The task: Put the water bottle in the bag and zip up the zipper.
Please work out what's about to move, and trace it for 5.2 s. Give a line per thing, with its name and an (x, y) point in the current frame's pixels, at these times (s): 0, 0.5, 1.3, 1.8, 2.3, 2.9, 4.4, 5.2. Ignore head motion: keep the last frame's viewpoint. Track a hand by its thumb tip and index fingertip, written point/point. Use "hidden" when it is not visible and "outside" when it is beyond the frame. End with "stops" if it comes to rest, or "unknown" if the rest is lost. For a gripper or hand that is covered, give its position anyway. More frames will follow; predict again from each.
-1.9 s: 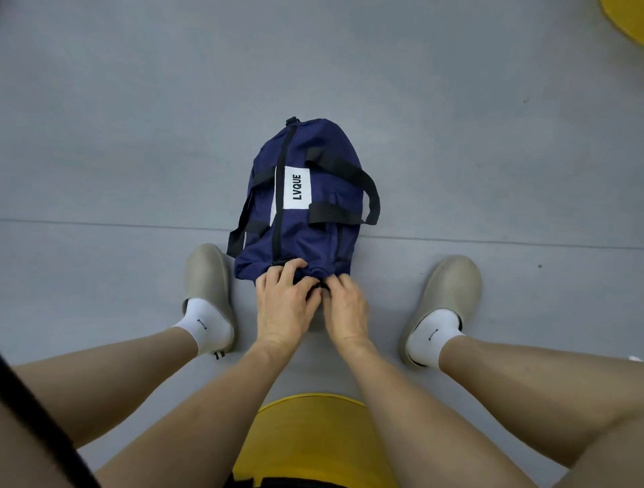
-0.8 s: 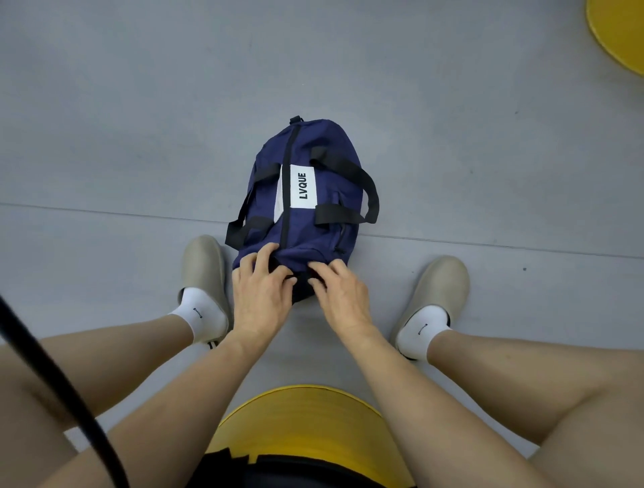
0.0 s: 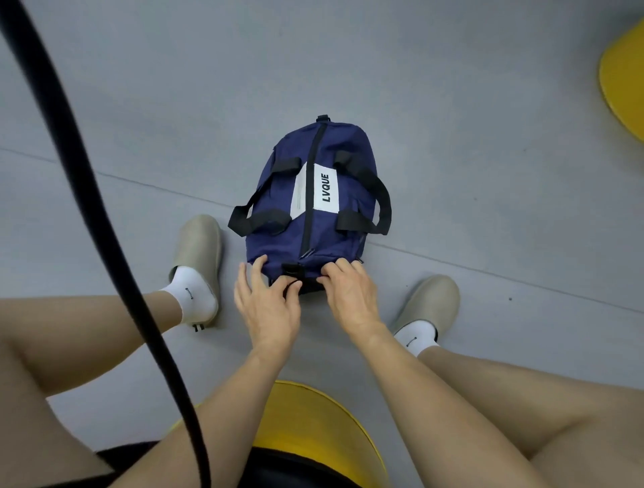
navy blue duffel bag: (313, 201) (313, 204) (311, 207) (317, 204) (322, 208) (310, 212) (326, 213) (316, 212)
left hand: (295, 283)/(292, 284) (301, 289)/(300, 293) (275, 289)/(278, 297) (270, 286)/(272, 293) (262, 282)/(262, 287) (258, 235)/(258, 221) (362, 268)/(360, 247) (344, 307)/(354, 282)
right hand: (322, 278)/(329, 280) (339, 276)/(343, 279) (295, 298)/(287, 281) (301, 279)/(299, 277) (295, 278)/(296, 272) (314, 254)/(310, 248) (370, 261)/(364, 262) (377, 221)/(375, 223)

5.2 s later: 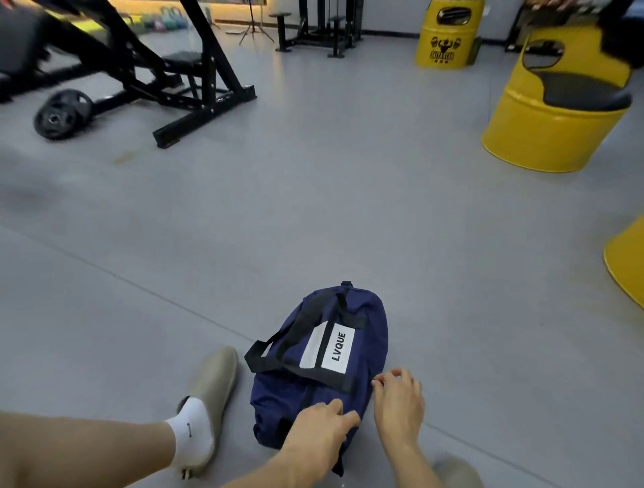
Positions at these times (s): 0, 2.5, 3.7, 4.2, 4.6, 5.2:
navy blue duffel bag: (320, 362) hidden (374, 337) (373, 337) (371, 340) (366, 341)

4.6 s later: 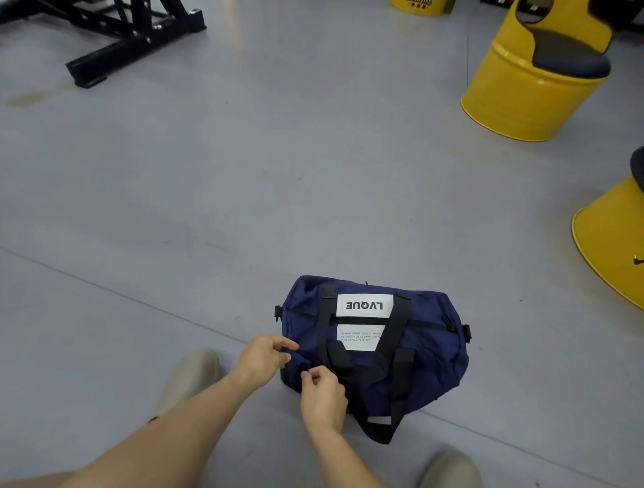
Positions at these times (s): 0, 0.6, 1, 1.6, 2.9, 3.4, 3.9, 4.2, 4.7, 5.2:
navy blue duffel bag: (374, 342) (367, 343) (370, 345) (372, 365) (398, 329) (367, 313) (367, 324) (364, 323) (362, 319) (363, 318)
left hand: (284, 358)/(296, 350) (267, 361)/(284, 353) (273, 367)/(287, 359) (284, 416)/(296, 408) (333, 357)/(331, 361) (323, 357)/(316, 357) (327, 383)/(320, 388) (314, 374)/(305, 373) (288, 381)/(314, 372) (296, 375)/(322, 363)
right hand: (307, 370)/(306, 374) (340, 392)/(339, 397) (364, 391)/(363, 400) (335, 405)/(352, 431) (412, 359)/(406, 347) (389, 334)/(385, 320) (365, 416)/(368, 391) (350, 427)/(353, 417) (360, 401)/(356, 374) (310, 386)/(316, 388)

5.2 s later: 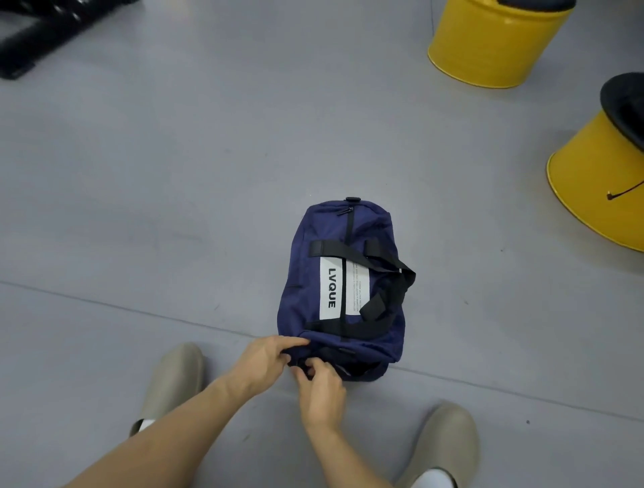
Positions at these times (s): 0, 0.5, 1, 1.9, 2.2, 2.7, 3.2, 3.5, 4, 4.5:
navy blue duffel bag: (342, 289) (340, 291) (341, 290) (342, 292) (346, 295) (351, 299) (349, 302) (344, 295) (346, 294) (340, 293)
left hand: (280, 356)/(306, 340) (283, 355)/(305, 341) (286, 358)/(308, 345) (300, 368)/(315, 334) (301, 373)/(317, 336) (322, 371)/(319, 323) (304, 365)/(302, 316) (302, 328)/(307, 288) (296, 276)/(299, 265) (254, 296)/(236, 279)
right hand: (296, 365)/(303, 365) (310, 367)/(311, 372) (327, 369)/(327, 370) (391, 386)/(389, 384) (416, 374)/(414, 375) (396, 362)/(404, 337) (390, 324)/(382, 320) (389, 311)/(383, 304) (304, 310)/(283, 293) (398, 325)/(411, 317)

